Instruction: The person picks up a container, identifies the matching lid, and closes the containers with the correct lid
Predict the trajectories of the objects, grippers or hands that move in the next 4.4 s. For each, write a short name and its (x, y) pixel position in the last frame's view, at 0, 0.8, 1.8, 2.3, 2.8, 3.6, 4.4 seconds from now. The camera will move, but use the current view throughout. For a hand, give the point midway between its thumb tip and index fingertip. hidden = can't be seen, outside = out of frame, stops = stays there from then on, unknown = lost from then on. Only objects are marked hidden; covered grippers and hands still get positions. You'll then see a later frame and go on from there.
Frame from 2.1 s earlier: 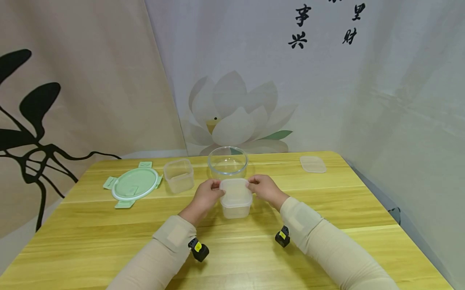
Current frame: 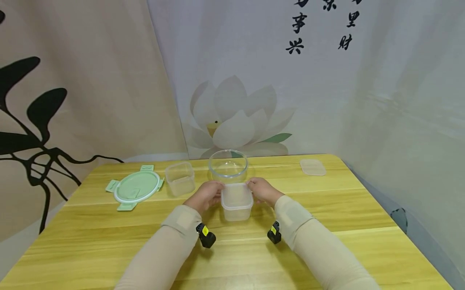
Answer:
left hand: (221, 187) (221, 186) (224, 193) (225, 195) (224, 195) (224, 195) (219, 198)
right hand: (242, 185) (242, 185) (244, 191) (243, 196) stops

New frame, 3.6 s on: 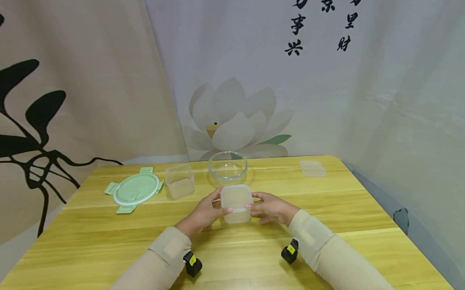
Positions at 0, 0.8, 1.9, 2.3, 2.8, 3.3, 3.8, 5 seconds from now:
translucent square plastic lid: (237, 197) (237, 198) (237, 197) (242, 195) (251, 193) (259, 190) (263, 185) (274, 175)
translucent square plastic container: (237, 208) (237, 208) (237, 208) (242, 206) (251, 204) (259, 200) (263, 196) (273, 184)
left hand: (224, 197) (219, 200) (221, 204) (226, 202) (235, 201) (243, 196) (248, 192) (259, 181)
right hand: (243, 200) (244, 200) (245, 203) (250, 200) (260, 199) (267, 196) (271, 191) (281, 181)

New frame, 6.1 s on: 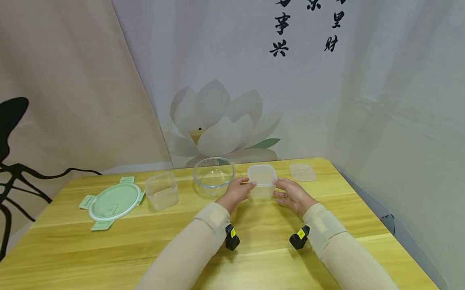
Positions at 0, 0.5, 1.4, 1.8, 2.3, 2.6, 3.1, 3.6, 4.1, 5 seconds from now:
left hand: (248, 181) (250, 180) (251, 180) (251, 181) (249, 181) (247, 182) (239, 186) (224, 188) (206, 186) (192, 183)
right hand: (270, 181) (271, 179) (273, 180) (273, 180) (278, 179) (282, 176) (287, 173) (285, 172) (277, 170) (245, 171)

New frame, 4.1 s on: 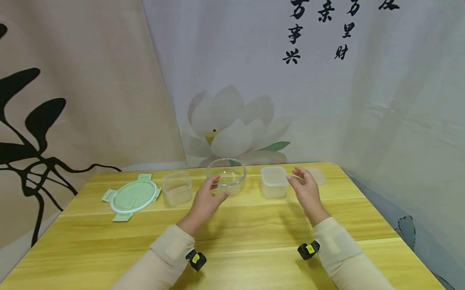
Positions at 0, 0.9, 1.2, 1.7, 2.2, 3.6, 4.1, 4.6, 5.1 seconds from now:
left hand: (221, 183) (207, 180) (206, 180) (204, 178) (204, 177) (206, 178) stops
right hand: (287, 170) (257, 170) (249, 170) (241, 171) (237, 174) stops

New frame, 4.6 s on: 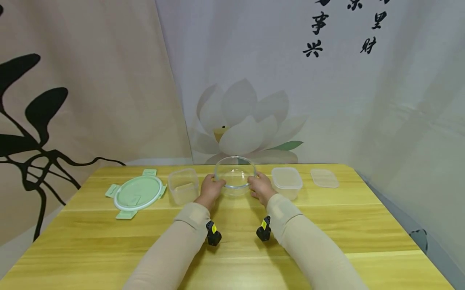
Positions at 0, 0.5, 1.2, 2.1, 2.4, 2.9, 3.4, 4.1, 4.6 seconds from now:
round clear glass bowl: (235, 176) (237, 176) (237, 176) (240, 188) (240, 195) (240, 207) (241, 212) (243, 215) (243, 217)
left hand: (216, 178) (217, 177) (216, 180) (218, 195) (217, 204) (218, 214) (219, 218) (220, 222) (221, 224)
right hand: (248, 176) (250, 175) (251, 178) (257, 192) (255, 199) (256, 208) (257, 212) (258, 217) (258, 219)

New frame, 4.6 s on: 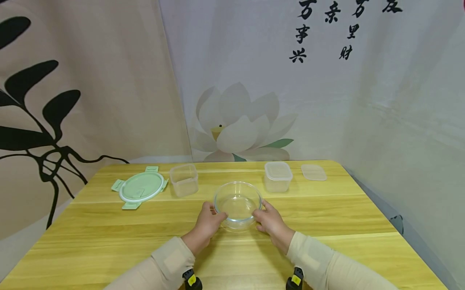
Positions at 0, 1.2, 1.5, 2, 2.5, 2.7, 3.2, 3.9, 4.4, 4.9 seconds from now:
left hand: (218, 211) (212, 202) (212, 202) (212, 202) (200, 199) (192, 195) (161, 185) (127, 179) (116, 176) (111, 177)
right hand: (252, 206) (253, 201) stops

